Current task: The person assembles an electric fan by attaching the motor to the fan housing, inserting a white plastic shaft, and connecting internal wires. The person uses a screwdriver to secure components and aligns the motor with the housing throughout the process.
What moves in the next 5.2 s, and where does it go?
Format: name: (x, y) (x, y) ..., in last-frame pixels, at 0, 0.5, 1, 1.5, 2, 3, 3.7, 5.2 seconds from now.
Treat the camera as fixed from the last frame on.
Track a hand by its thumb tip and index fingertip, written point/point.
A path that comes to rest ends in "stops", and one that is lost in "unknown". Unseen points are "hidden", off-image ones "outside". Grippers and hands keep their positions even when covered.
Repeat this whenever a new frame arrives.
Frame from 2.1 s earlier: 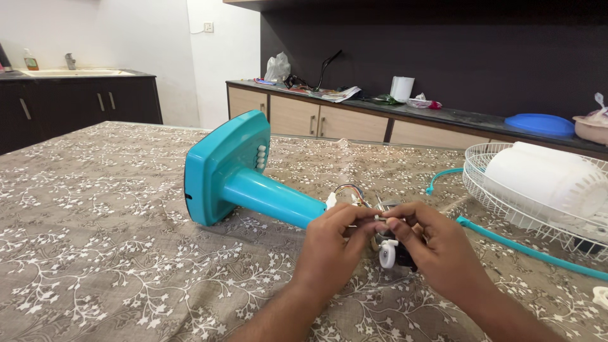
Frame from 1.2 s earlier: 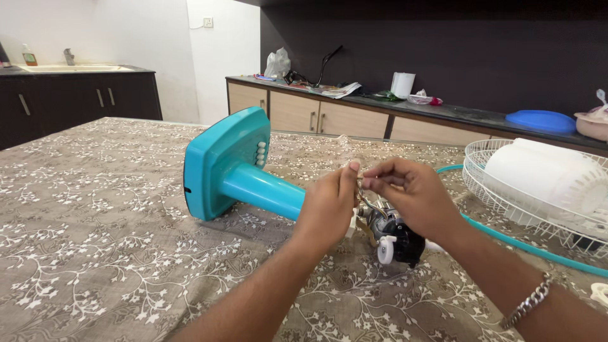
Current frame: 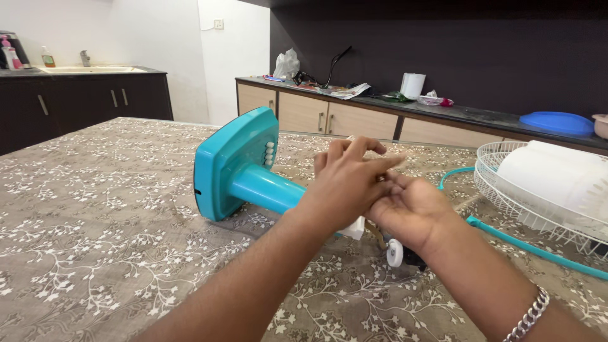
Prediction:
bolt with white wing knob: (340, 195) (340, 195) (340, 195) (339, 193) (340, 191) (347, 182) (356, 171) (355, 171)
left hand: (392, 184)/(403, 156) (361, 161)/(365, 172) (331, 220)/(322, 214) (332, 238)/(334, 224) (325, 238)/(333, 223) (333, 221)/(339, 216) (337, 216)/(344, 210) (332, 191)/(338, 205)
right hand: (388, 176)/(371, 166) (357, 179)/(356, 186) (353, 179)/(354, 182) (353, 191)/(351, 182) (346, 199)/(342, 185) (357, 182)/(354, 177) (366, 176)/(360, 175) (365, 175)/(362, 173)

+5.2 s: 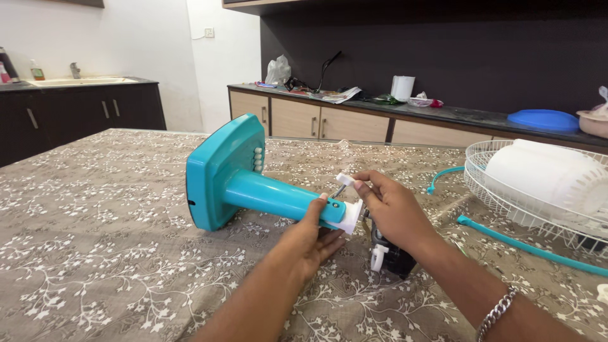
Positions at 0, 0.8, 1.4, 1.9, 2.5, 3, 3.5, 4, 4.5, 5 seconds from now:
teal fan stand with base: (239, 183) (224, 190) (225, 190) (224, 193) (224, 184) (225, 182) (235, 182) (234, 178) stops
bolt with white wing knob: (345, 181) (363, 188) (347, 202) (346, 196) (343, 203) (340, 206) (334, 199) (335, 209) (330, 204) (339, 204)
left hand: (324, 200)/(330, 213) (326, 212)/(330, 209) (328, 215)/(335, 211) (328, 213)/(335, 209) (326, 211)/(337, 213) (323, 213)/(333, 212) (316, 208)/(328, 219) (318, 216)/(329, 219) stops
right hand: (355, 184)/(352, 181) (377, 194)/(370, 185) (362, 207)/(357, 193) (366, 209)/(358, 190) (340, 221)/(367, 225) (356, 221)/(358, 203) (334, 218)/(350, 209) (324, 200)/(346, 208) (329, 210)/(345, 197) (338, 218)/(342, 195)

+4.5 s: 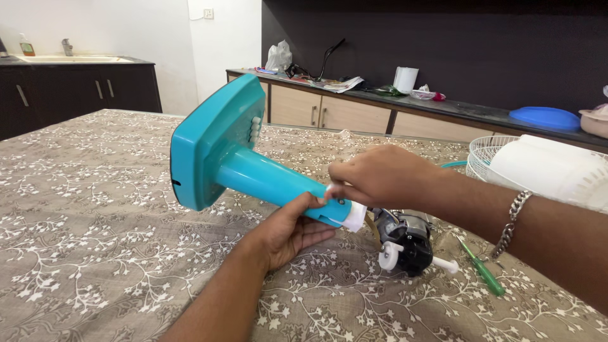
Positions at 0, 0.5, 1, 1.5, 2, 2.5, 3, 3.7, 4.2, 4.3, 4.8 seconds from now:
right hand: (331, 195)/(347, 183) (340, 203)/(344, 181) (337, 201)/(336, 176) (327, 192)/(348, 194) (345, 206)/(329, 182) (345, 200)/(364, 190) (351, 195)/(347, 182) (352, 196)/(330, 177) (349, 204)/(330, 179) (347, 206)/(331, 179) (351, 160)/(353, 165)

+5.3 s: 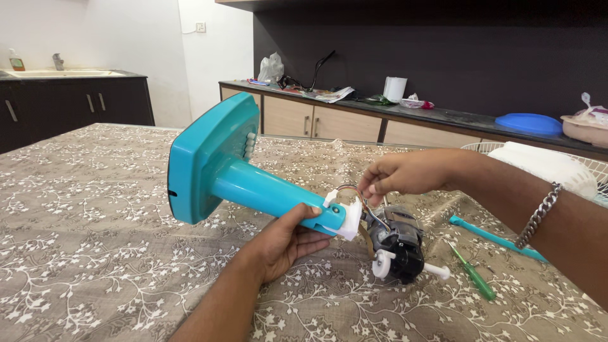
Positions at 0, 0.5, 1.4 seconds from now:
right hand: (372, 193)/(363, 192) (345, 205)/(346, 200) (343, 212)/(342, 208)

